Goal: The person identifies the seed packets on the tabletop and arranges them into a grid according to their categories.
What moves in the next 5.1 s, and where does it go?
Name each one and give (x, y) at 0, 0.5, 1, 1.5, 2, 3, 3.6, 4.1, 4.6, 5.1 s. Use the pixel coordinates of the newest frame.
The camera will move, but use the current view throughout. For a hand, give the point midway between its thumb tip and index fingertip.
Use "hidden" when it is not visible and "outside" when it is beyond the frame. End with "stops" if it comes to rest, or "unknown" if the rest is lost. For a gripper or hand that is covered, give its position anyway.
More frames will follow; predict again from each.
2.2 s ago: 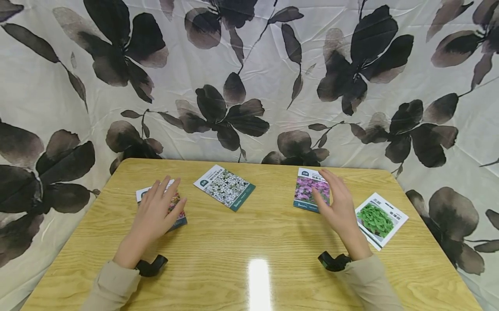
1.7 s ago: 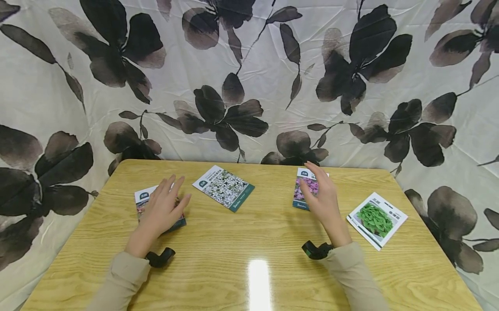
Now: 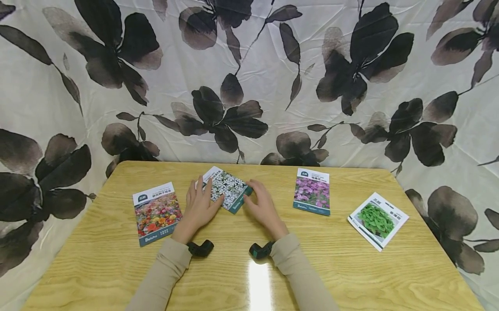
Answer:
right hand: (238, 188) (233, 196) (233, 197) (232, 198) (233, 198) (233, 200) (234, 199) (233, 200) (231, 203) (231, 205)

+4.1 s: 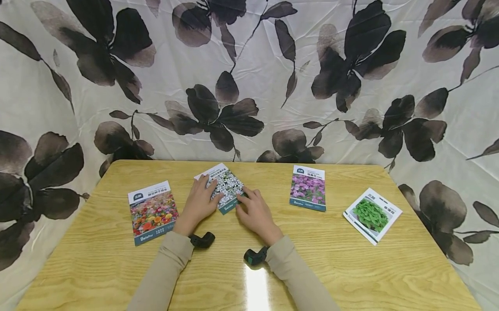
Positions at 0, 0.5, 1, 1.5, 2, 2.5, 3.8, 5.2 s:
left hand: (213, 186) (213, 187) (214, 188) (217, 189) (218, 190) (219, 191) (223, 191) (223, 192)

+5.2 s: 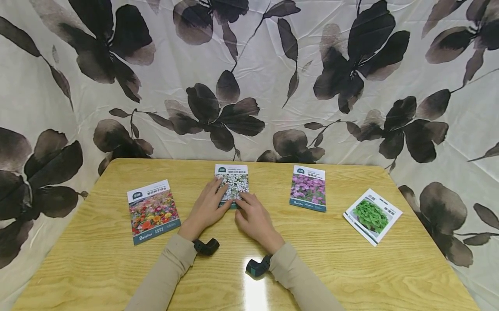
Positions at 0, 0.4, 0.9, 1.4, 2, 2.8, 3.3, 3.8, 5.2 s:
left hand: (223, 191) (224, 192) (223, 191) (225, 190) (227, 191) (255, 197) (280, 196) (296, 201) (291, 210)
right hand: (229, 203) (229, 203) (231, 201) (240, 197) (257, 193) (282, 183) (300, 178) (305, 181) (293, 189)

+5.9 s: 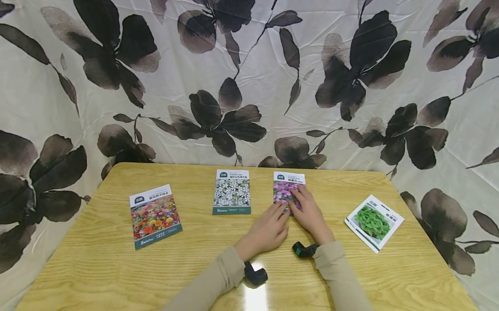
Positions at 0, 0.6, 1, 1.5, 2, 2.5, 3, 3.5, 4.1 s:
purple-flower seed packet: (290, 194) (283, 194) (276, 192) stops
left hand: (282, 216) (275, 217) (269, 216) (267, 213) unknown
right hand: (283, 195) (275, 195) (269, 194) (267, 190) (268, 191) (267, 191) (267, 190) (262, 193) (261, 194)

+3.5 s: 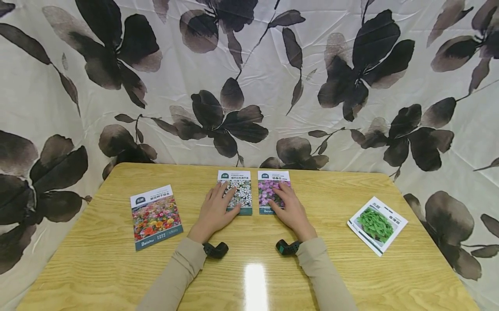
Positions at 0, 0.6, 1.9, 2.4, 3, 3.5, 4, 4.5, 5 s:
left hand: (232, 195) (231, 195) (216, 192) (190, 199) (159, 209) (163, 210) stops
right hand: (264, 194) (263, 195) (277, 194) (292, 199) (330, 208) (356, 204) (358, 213) stops

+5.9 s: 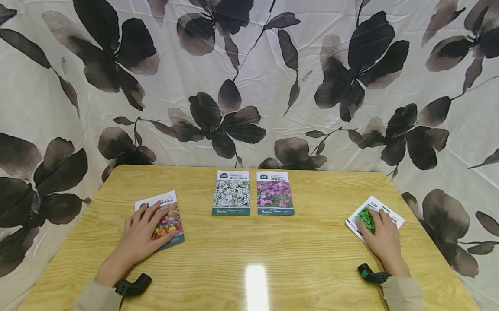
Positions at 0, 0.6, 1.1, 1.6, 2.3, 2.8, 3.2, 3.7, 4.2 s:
multicolored-flower seed packet: (157, 223) (159, 231) (162, 236) (165, 240) (171, 248) (175, 251) (179, 253) (185, 256) (189, 258)
left hand: (167, 219) (169, 227) (172, 237) (173, 245) (179, 253) (184, 255) (187, 257) (192, 261) (197, 264)

